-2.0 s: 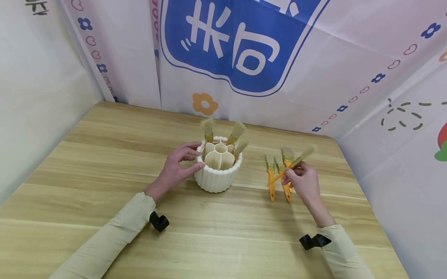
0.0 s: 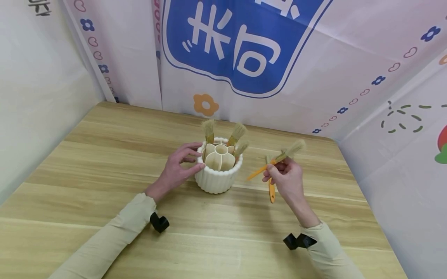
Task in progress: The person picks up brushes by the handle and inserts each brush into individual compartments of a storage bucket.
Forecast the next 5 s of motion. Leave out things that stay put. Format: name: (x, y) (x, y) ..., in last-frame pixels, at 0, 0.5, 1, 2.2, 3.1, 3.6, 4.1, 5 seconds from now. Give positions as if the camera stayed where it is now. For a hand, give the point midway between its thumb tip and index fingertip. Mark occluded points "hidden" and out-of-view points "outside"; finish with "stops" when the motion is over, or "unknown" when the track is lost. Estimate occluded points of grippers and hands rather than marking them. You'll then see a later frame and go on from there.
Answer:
orange-handled paintbrush: (276, 161) (271, 155) (266, 153) (234, 161) (231, 163) (226, 164) stops
right hand: (263, 164) (257, 158) (251, 157) (225, 168) (227, 167) (240, 171) (252, 175) (267, 179)

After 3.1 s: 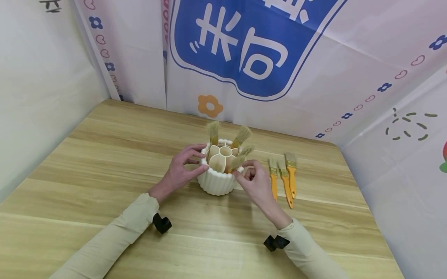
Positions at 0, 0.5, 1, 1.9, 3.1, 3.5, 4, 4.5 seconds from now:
right hand: (231, 169) (244, 173) (255, 178) (270, 182) (289, 185) (291, 183) (288, 179) (286, 177)

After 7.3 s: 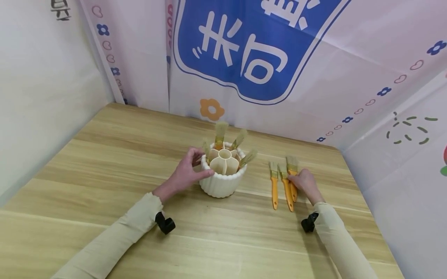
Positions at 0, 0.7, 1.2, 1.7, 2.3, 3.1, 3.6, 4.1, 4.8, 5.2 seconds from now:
wide orange-handled paintbrush: (293, 175) (302, 176) (299, 169) (291, 167) (281, 164) (274, 158) (270, 157) (256, 163) (243, 162) (236, 159)
right hand: (286, 180) (294, 183) (289, 174) (279, 173) (267, 170) (258, 164) (253, 164) (240, 170) (232, 171) (231, 172)

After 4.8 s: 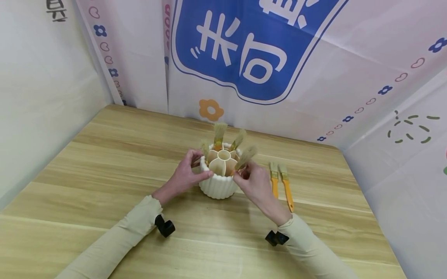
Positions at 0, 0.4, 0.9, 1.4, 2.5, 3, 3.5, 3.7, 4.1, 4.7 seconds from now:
orange-handled paintbrush: (286, 184) (286, 184) (286, 184) (286, 184) (286, 184) (288, 186) (287, 187) (290, 189) (295, 186) (295, 186)
right hand: (231, 172) (230, 173) (250, 178) (268, 182) (282, 183) (281, 186) (281, 188) (284, 188) (287, 184) (284, 181)

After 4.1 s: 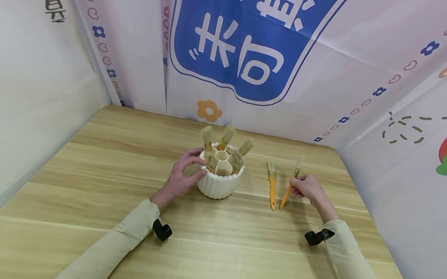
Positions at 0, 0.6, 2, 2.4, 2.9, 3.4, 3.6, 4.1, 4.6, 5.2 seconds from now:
orange-handled paintbrush: (292, 183) (290, 182) (270, 177) (265, 177) (261, 174) (257, 171) (255, 169) (254, 163) (251, 161) (235, 164)
right hand: (284, 184) (281, 180) (262, 180) (257, 179) (252, 177) (247, 175) (245, 174) (242, 167) (239, 167) (226, 172)

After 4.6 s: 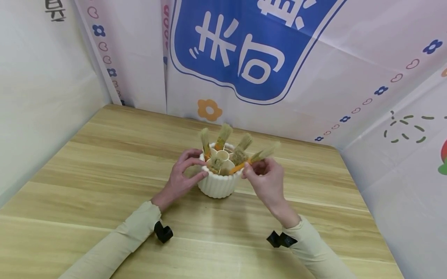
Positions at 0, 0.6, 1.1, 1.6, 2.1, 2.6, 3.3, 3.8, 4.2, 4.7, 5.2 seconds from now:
orange-handled paintbrush: (251, 160) (235, 164) (229, 169) stops
orange-handled paintbrush: (270, 176) (270, 176) (270, 176) (270, 176) (270, 176) (270, 176) (268, 183) (268, 184) (269, 184) (275, 169) (275, 164)
right hand: (239, 166) (226, 172) (227, 175) (239, 178) (255, 179) (264, 182) (267, 184) (267, 184) (269, 183) (270, 171) (268, 166)

